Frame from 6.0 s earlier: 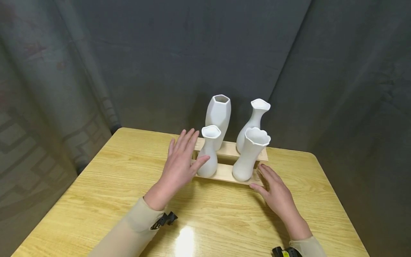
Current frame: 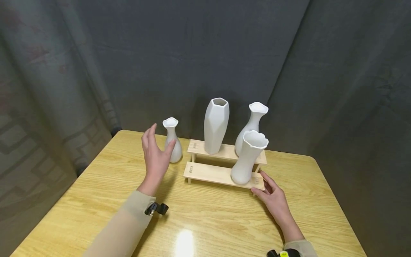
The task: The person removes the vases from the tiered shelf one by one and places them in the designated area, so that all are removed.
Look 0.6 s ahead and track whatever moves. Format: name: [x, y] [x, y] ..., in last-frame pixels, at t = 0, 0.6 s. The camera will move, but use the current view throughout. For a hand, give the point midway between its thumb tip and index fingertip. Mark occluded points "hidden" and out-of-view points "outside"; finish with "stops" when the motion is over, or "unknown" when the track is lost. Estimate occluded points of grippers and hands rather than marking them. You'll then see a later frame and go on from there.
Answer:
left hand: [167, 132] [201, 142]

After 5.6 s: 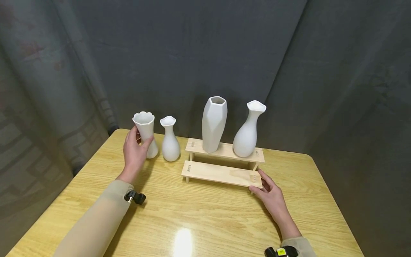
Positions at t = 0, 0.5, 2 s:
left hand: [146, 131] [148, 131] [164, 119]

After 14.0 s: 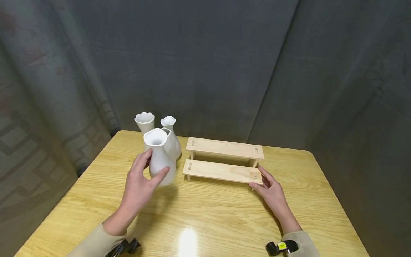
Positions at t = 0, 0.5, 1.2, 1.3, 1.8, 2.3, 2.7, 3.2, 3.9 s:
large white bulb vase: [161, 159] [143, 154] stops
left hand: [162, 160] [144, 155] [142, 151] [142, 151] [144, 151] [144, 152] [143, 152] [143, 152] [132, 142]

